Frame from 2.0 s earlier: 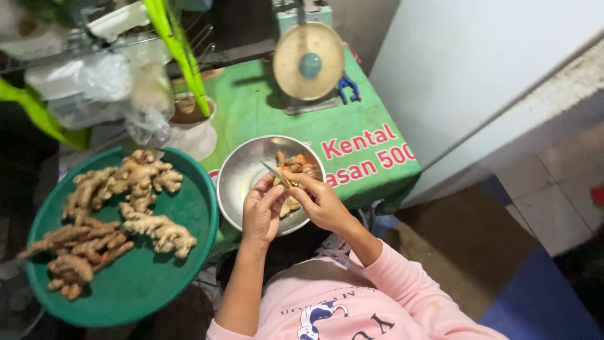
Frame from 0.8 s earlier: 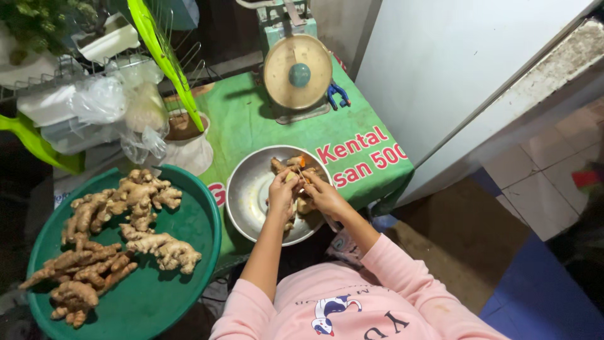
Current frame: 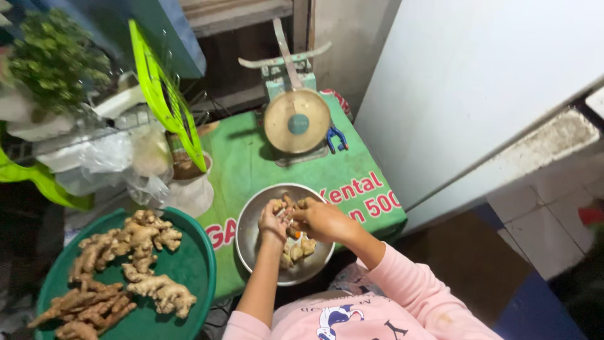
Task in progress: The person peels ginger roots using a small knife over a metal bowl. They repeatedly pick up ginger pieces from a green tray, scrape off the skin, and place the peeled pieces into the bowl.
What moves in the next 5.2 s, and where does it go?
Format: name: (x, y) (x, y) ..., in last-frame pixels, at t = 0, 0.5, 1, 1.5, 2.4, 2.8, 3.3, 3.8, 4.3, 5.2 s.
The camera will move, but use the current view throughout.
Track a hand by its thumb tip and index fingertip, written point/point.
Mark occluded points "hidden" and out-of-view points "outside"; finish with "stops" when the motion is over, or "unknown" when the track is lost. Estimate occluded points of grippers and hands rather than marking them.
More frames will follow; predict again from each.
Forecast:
small kitchen knife: (296, 207) (299, 207) (301, 207) (303, 207) (389, 198) (369, 186) (368, 188) (371, 190) (373, 191) (366, 190)
small ginger piece: (276, 205) (281, 198) (286, 201) (291, 208) (335, 198) (354, 195) (360, 189) stops
round metal bowl: (285, 233) (285, 233) (285, 233) (285, 233) (343, 206) (351, 206) stops
left hand: (271, 203)/(275, 202) (280, 194)/(283, 195) (282, 193)/(291, 195) (289, 202)/(292, 200) (343, 189)/(346, 189) (349, 189)/(353, 189) (358, 185)/(362, 185) (364, 188)/(369, 183) (365, 191)/(367, 184) (362, 194)/(365, 187)
right hand: (297, 229)/(288, 217) (259, 242)/(247, 244) (270, 279)/(263, 270) (308, 223)/(305, 214) (383, 213)/(386, 201) (376, 205)/(374, 191) (374, 202)/(370, 195) (371, 204)/(382, 187) (374, 204)/(379, 187) (368, 203)/(372, 192)

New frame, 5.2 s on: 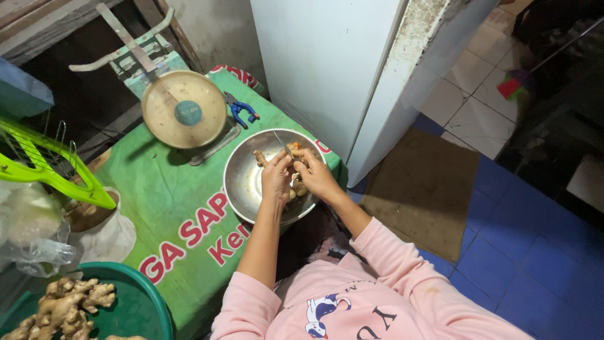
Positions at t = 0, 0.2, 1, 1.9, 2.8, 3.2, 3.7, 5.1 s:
small kitchen knife: (289, 152) (285, 155) hidden (241, 239) (217, 238) (217, 234) (208, 231) (231, 217)
small ginger piece: (286, 156) (281, 160) (235, 204) (203, 229) stops
round metal bowl: (275, 177) (275, 177) (245, 206) (206, 258) stops
left hand: (288, 157)/(290, 149) (283, 162)/(285, 155) (233, 203)/(218, 206) (206, 230)/(200, 224) (207, 232)/(199, 223) (210, 232)/(201, 223) (213, 231)/(201, 221) (203, 233)/(194, 223)
right hand: (296, 164)/(295, 151) (292, 168)/(288, 155) (241, 209)/(231, 204) (219, 237)/(202, 226) (221, 243)/(203, 226) (226, 239)/(208, 224) (219, 237)/(208, 227) (230, 216)/(223, 209)

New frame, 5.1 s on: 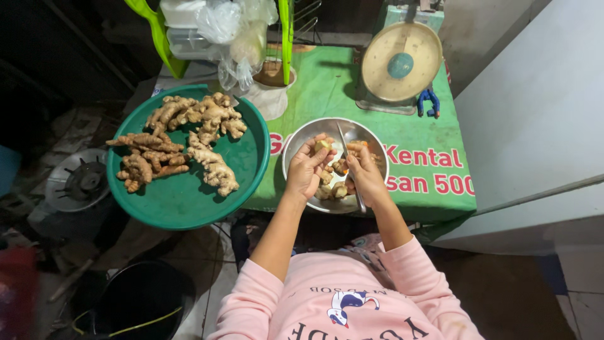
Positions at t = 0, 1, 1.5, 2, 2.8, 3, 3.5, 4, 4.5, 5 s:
small kitchen knife: (347, 159) (333, 153) (333, 151) (339, 156) (331, 156) (330, 155) (330, 155) (343, 162) (354, 161) (332, 158)
right hand: (349, 157)/(347, 147) (334, 168)/(335, 142) (336, 163)/(337, 142) (341, 163)/(343, 153) (334, 173)/(332, 147) (334, 173)/(332, 149) (333, 169)/(333, 152) (350, 159)/(342, 152) (358, 157)/(348, 152) (337, 172)/(335, 150)

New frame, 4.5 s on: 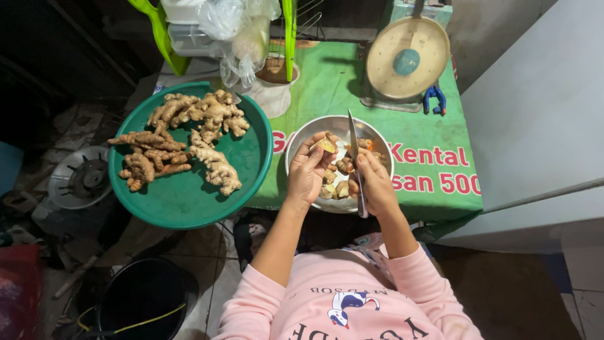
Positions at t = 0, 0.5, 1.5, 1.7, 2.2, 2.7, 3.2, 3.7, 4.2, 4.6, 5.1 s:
small kitchen knife: (357, 161) (335, 158) (329, 154) (329, 151) (329, 152) (331, 153) (352, 162) (334, 160) (335, 159) (338, 157) (342, 161)
left hand: (320, 146)/(322, 134) (326, 156)/(323, 133) (324, 152)/(325, 137) (325, 153)/(325, 139) (323, 152)/(322, 140) (326, 154)/(326, 141) (320, 152)/(325, 140) (323, 156)/(321, 144) (328, 156)/(326, 142) (332, 156)/(330, 144) (326, 153)/(328, 141)
right hand: (361, 157)/(351, 152) (340, 172)/(338, 150) (333, 166)/(332, 147) (334, 165)/(334, 149) (333, 164)/(331, 143) (334, 160)/(331, 146) (356, 152)/(346, 146) (334, 168)/(338, 160) (336, 168)/(335, 149) (341, 165)/(337, 152) (346, 164)/(345, 160)

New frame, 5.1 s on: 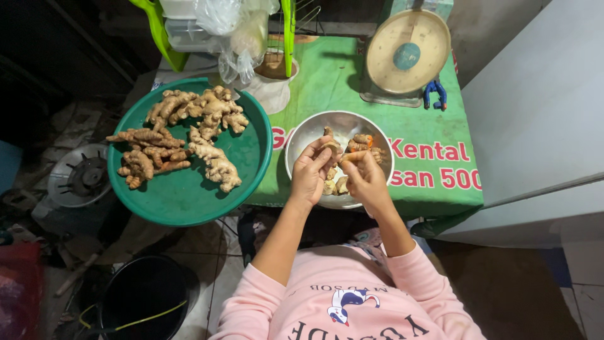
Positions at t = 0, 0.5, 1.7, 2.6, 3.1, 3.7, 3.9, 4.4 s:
right hand: (346, 162)/(345, 158) (339, 169)/(338, 146) (347, 160)/(342, 148) (346, 159)/(340, 148) (339, 169)/(338, 146) (340, 169)/(339, 149) (339, 168)/(339, 151) (342, 162)/(340, 155)

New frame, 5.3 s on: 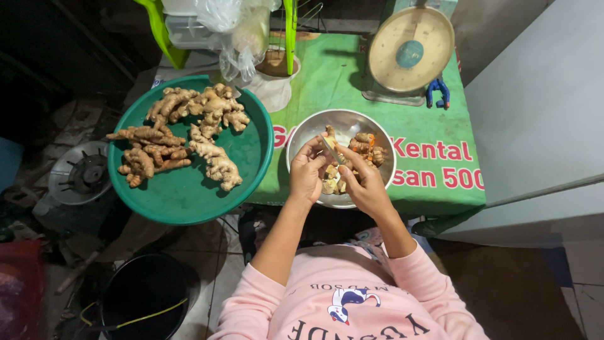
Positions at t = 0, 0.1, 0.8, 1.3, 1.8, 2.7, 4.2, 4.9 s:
small kitchen knife: (337, 158) (337, 158) (339, 156) (354, 166) (357, 165) (340, 160) (339, 159) (357, 174)
left hand: (327, 154)/(324, 135) (327, 155)/(325, 136) (331, 155)/(328, 141) (327, 155)/(327, 141) (329, 155)/(326, 139) (329, 157)/(327, 143) stops
right hand: (341, 169)/(339, 148) (340, 170)/(337, 145) (340, 165)/(339, 154) (358, 156)/(348, 148) (358, 158)/(355, 161) (341, 170)/(340, 148) (342, 167)/(340, 152) (355, 159)/(351, 158)

